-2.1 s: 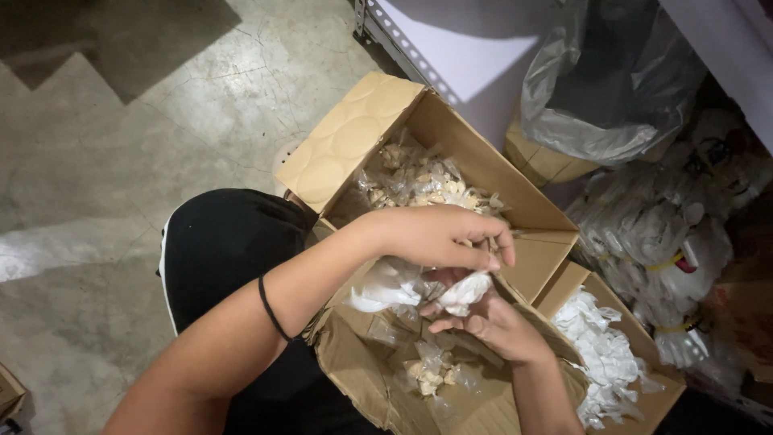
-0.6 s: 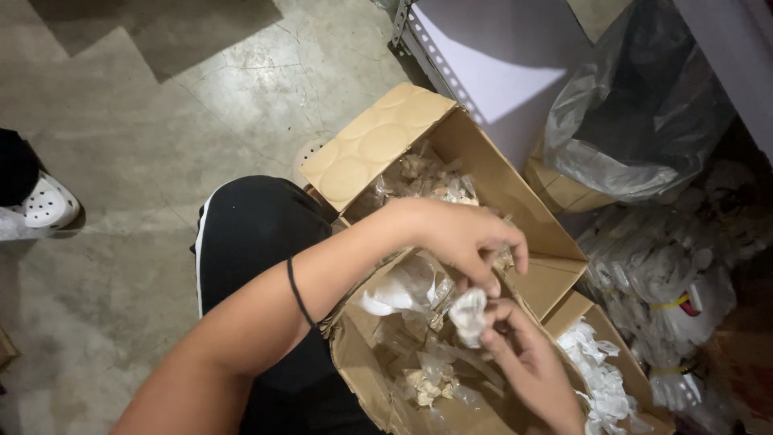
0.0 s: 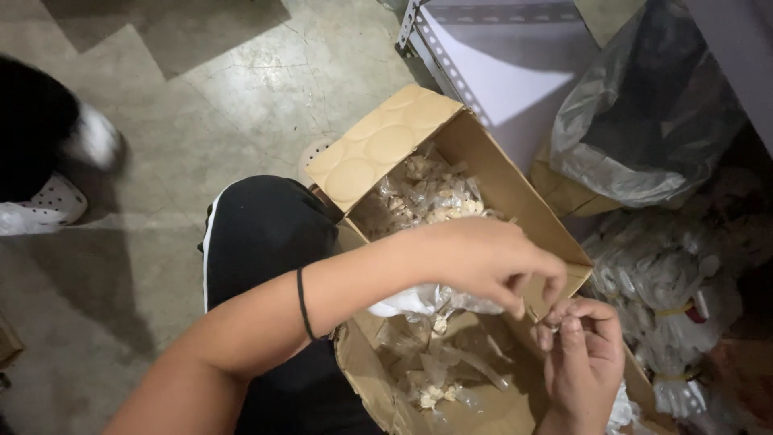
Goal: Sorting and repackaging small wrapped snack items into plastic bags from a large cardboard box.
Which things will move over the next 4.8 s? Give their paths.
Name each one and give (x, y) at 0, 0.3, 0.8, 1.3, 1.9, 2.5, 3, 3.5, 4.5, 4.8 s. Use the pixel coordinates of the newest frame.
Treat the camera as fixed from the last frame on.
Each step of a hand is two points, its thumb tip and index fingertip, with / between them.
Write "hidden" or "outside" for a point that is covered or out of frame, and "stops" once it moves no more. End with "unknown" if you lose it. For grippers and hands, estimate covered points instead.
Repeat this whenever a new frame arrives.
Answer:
small worn cardboard box: (453, 369) (453, 369) (453, 369) (453, 366) (456, 365) (457, 369) (453, 352) (451, 346) (462, 363) (463, 359)
clear bag of white powder: (411, 301) (411, 301) (411, 301) (411, 301) (411, 301) (411, 301) (417, 297) (427, 308) (419, 297) (419, 297)
left hand: (515, 321)/(547, 301) (512, 302)/(534, 283) (508, 290)/(533, 273) (513, 300)/(533, 285) (503, 294)/(532, 276) (503, 299)/(535, 284) (444, 273)/(458, 275) (468, 284)/(472, 285) (501, 303)/(529, 290) (486, 289)/(500, 280)
right hand: (568, 320)/(572, 310) (557, 322)/(562, 312) (546, 319)/(548, 308) (471, 351)/(479, 349) (475, 357)/(481, 355) (458, 331)/(457, 290) (446, 307)/(444, 275) (455, 326)/(456, 311) (445, 327)/(466, 293) (447, 340)/(445, 315)

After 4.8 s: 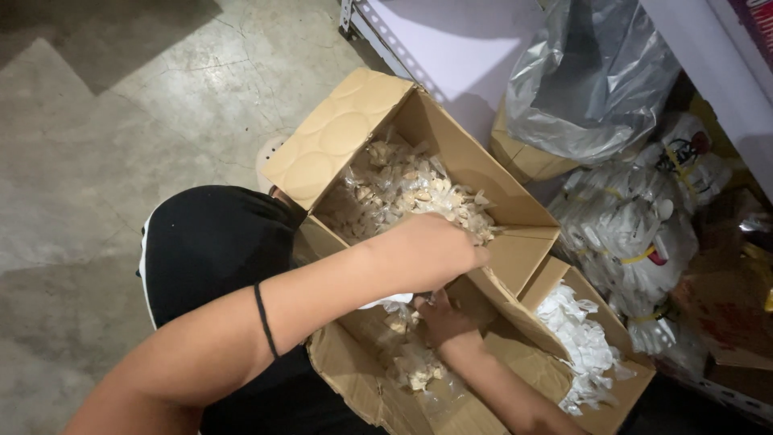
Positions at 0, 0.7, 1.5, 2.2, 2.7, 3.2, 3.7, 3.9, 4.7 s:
small worn cardboard box: (435, 344) (428, 348) (428, 335) (427, 328) (420, 332) (412, 335) stops
bunch of wrapped beige snacks: hidden hidden hidden hidden hidden (450, 332) (486, 249) (480, 222) (499, 211)
left hand: (450, 272)/(462, 261) (500, 242)/(520, 217) (473, 274)/(516, 250) (484, 269)/(549, 221) (473, 257)/(530, 224) (489, 304)/(513, 277) (496, 265)/(513, 221) (479, 211)/(489, 208) (490, 214)/(495, 196)
right hand: (428, 325)/(423, 302) (526, 270)/(554, 231) (432, 297)/(431, 270) (416, 378)/(412, 371) (409, 355)/(403, 341) (467, 342)/(465, 328) (503, 249)/(516, 237) (503, 225)/(516, 211) (492, 225)/(490, 202)

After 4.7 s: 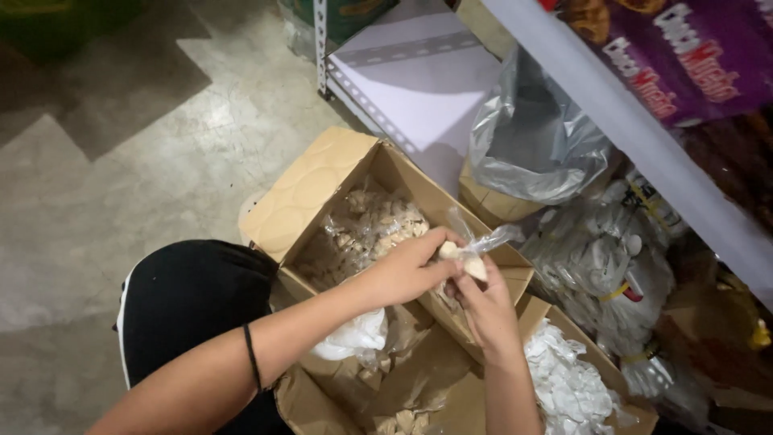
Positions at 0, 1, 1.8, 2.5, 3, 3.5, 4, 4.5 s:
handful of wrapped beige snacks: (405, 423) (405, 423) (387, 429) (395, 413) (500, 268) (475, 273) (473, 266) (481, 277)
left hand: (457, 263)/(462, 245) (431, 242)/(439, 199) (442, 250)/(440, 180) (441, 256)/(446, 197) (452, 254)/(476, 219) (463, 293)/(488, 248) (456, 244)/(468, 229) (449, 225)/(458, 198)
right hand: (465, 270)/(463, 248) (407, 310)/(410, 285) (387, 427)/(387, 410) (411, 422)/(401, 417) (498, 288)/(517, 280) (475, 283)/(487, 275) (502, 268)/(494, 261) (498, 280)/(499, 271)

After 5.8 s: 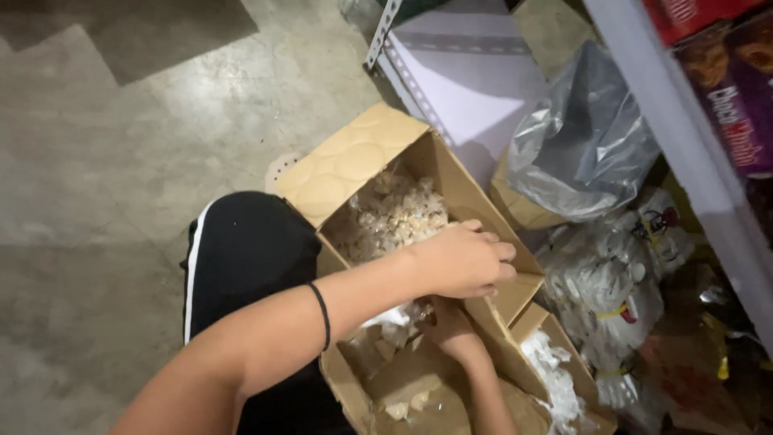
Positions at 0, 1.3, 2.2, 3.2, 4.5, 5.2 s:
small worn cardboard box: (429, 369) (433, 355) (436, 356) (441, 363) (442, 352) (451, 349)
left hand: (487, 299)/(497, 281) (474, 299)/(483, 292) (482, 341)/(521, 334) (478, 332)/(498, 325) (491, 294)/(512, 291) (484, 302)/(499, 301)
right hand: (421, 322)/(422, 291) (401, 352)/(398, 345) (419, 318)/(421, 295) (400, 407)/(404, 400) (391, 362)/(385, 350) (389, 383)/(380, 376)

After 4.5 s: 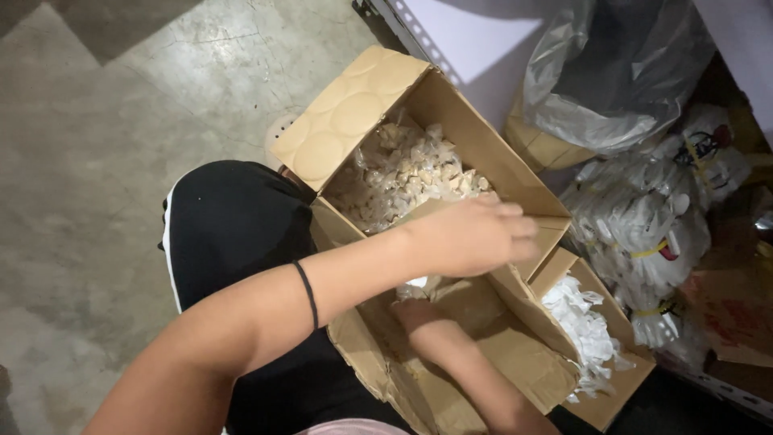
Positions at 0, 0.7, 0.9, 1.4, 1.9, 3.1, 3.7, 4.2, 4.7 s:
small worn cardboard box: (444, 324) (456, 319) (455, 317) (464, 324) (471, 319) (508, 84) outside outside outside
clear bag of white powder: (417, 285) (417, 285) (417, 285) (417, 285) (417, 285) (454, 110) outside outside outside
left hand: (503, 254)/(527, 250) (495, 263)/(513, 262) (498, 264)/(512, 262) (485, 212)/(520, 181) (409, 239)/(407, 222) (367, 98)/(374, 96) outside outside (474, 87)/(483, 46)
right hand: (404, 326)/(398, 314) (404, 346)/(394, 340) (409, 356)/(405, 355) (430, 279)/(450, 233) (446, 303)/(448, 285) (669, 296)/(679, 273) (551, 252)/(564, 219) (515, 255)/(530, 202) (495, 283)/(497, 238)

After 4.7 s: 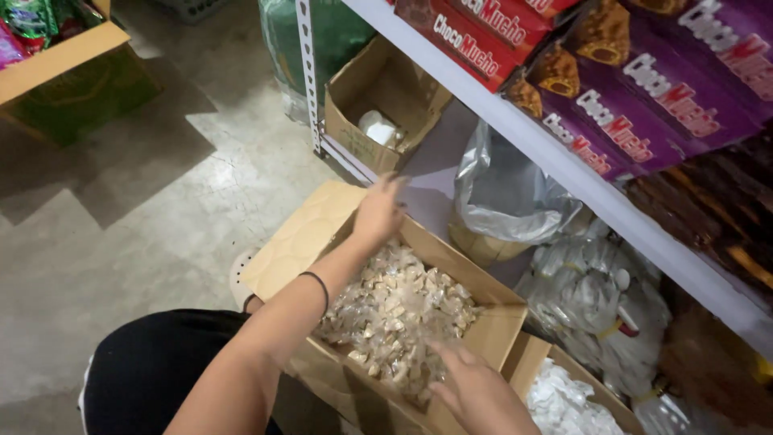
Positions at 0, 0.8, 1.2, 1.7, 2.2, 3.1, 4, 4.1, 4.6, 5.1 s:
large cardboard box of beige snacks: (399, 317) (406, 329) (402, 329) (390, 328) (395, 314) (383, 310) stops
brown paper sack with plastic liner: (507, 196) (483, 183) (487, 189) stops
left hand: (400, 206)/(400, 175) (453, 183)/(458, 175) (423, 244)/(434, 204) (338, 382)/(343, 371) (346, 374)/(343, 372) (345, 339)/(352, 310) (351, 344)/(350, 323) (348, 347)/(348, 323) (348, 329)/(352, 315) (347, 329)/(351, 321)
right hand: (435, 385)/(431, 339) (460, 384)/(461, 351) (452, 380)/(454, 350) (470, 368)/(477, 342) (482, 375)/(491, 345) (395, 327)/(419, 291) (361, 268)/(383, 241) (369, 306)/(391, 267) (360, 347)/(366, 333) (408, 334)/(437, 311)

